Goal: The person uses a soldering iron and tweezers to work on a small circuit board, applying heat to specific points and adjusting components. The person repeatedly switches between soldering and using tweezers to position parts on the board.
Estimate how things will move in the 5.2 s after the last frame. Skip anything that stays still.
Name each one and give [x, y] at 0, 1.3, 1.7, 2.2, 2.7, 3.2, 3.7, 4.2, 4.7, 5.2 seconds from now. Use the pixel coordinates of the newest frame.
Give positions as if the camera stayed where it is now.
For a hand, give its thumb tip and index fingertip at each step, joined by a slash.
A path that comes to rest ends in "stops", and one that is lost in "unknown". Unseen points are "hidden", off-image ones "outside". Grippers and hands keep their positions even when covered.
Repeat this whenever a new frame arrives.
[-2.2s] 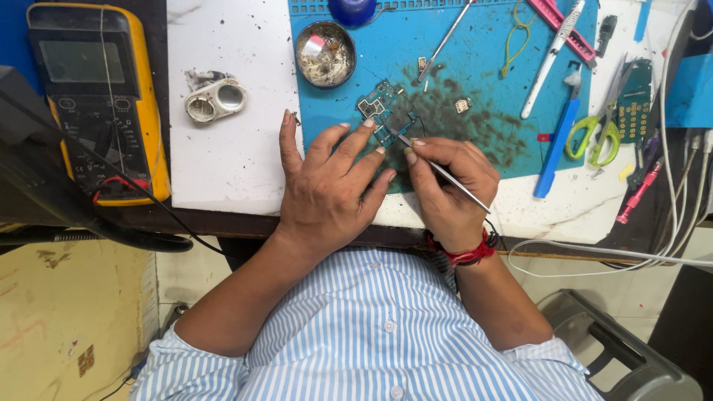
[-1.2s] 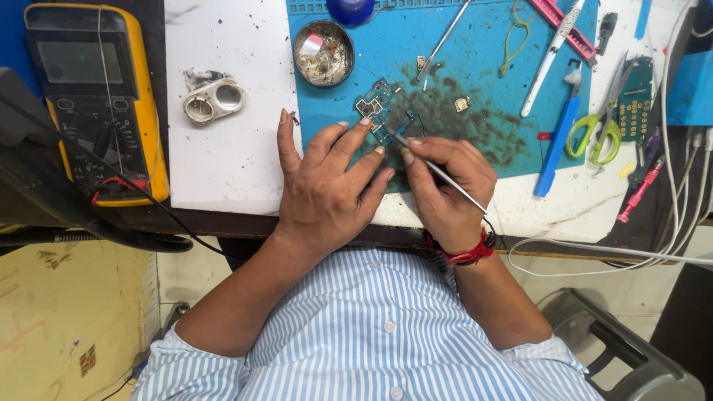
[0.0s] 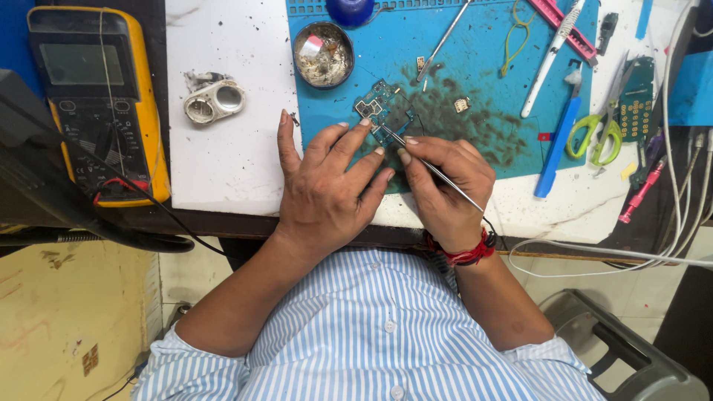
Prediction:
metal tweezers: [433, 169] [436, 167] [435, 166] [434, 165] [434, 165] [460, 181] [467, 176] [451, 191] [446, 191] [434, 180]
left hand: [389, 175]/[376, 156] [389, 175]/[376, 156] [389, 174]/[376, 155] [389, 175]/[376, 155] [387, 176]/[376, 155] [388, 175]/[379, 148] [387, 179]/[372, 170] [382, 174]/[369, 169] [385, 176]/[366, 172] [382, 165]/[365, 132]
right hand: [406, 157]/[410, 145] [410, 151]/[413, 141] [409, 151]/[413, 140] [405, 150]/[410, 138] [406, 150]/[411, 138] [431, 165]/[436, 160] [441, 175]/[451, 158] [421, 187]/[427, 176] [415, 186]/[420, 179] [406, 165]/[414, 160]

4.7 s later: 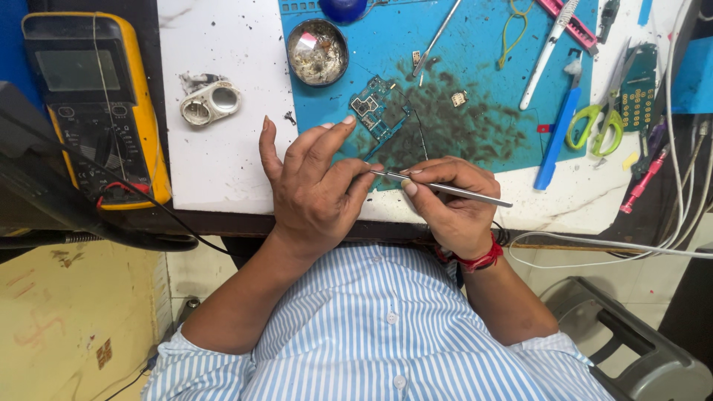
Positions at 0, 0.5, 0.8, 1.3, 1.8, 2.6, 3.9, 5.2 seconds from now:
metal tweezers: [441, 187] [428, 176] [426, 174] [432, 171] [431, 182] [435, 174] [485, 167] [415, 174]
small blue circuit board: [374, 111] [372, 111] [370, 112] [371, 113] [373, 113] [372, 114] [401, 128] [379, 130]
left hand: [380, 174]/[361, 170] [377, 163]/[358, 130] [373, 161]/[360, 128] [373, 161]/[360, 128] [373, 161]/[360, 128] [373, 161]/[360, 128] [368, 128]/[356, 101] [370, 166]/[349, 121]
right hand: [411, 183]/[415, 175] [400, 162]/[408, 157] [401, 157]/[407, 152] [407, 155]/[411, 149] [407, 165]/[412, 161] [412, 159]/[420, 156] [461, 149]/[476, 147] [387, 158]/[393, 153]

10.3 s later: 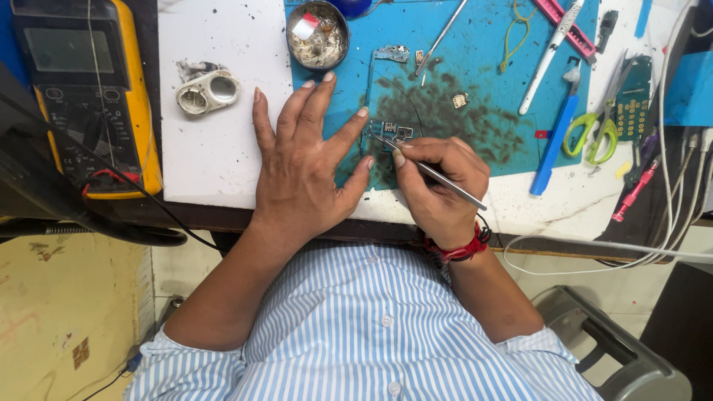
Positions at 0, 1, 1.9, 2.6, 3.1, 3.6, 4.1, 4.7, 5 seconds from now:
metal tweezers: [430, 172] [458, 162] [429, 177] [423, 179] [453, 168] [441, 164] [433, 162] stops
left hand: [371, 164]/[360, 117] [367, 158]/[353, 158] [362, 158]/[344, 155] [364, 159]/[341, 162] [388, 174]/[341, 124] [376, 159]/[359, 127] unknown
right hand: [402, 156]/[407, 152] [436, 155]/[439, 142] [398, 174]/[401, 161] [390, 176]/[395, 164] [424, 157]/[428, 150] [410, 149]/[418, 142] [402, 150]/[409, 141] stops

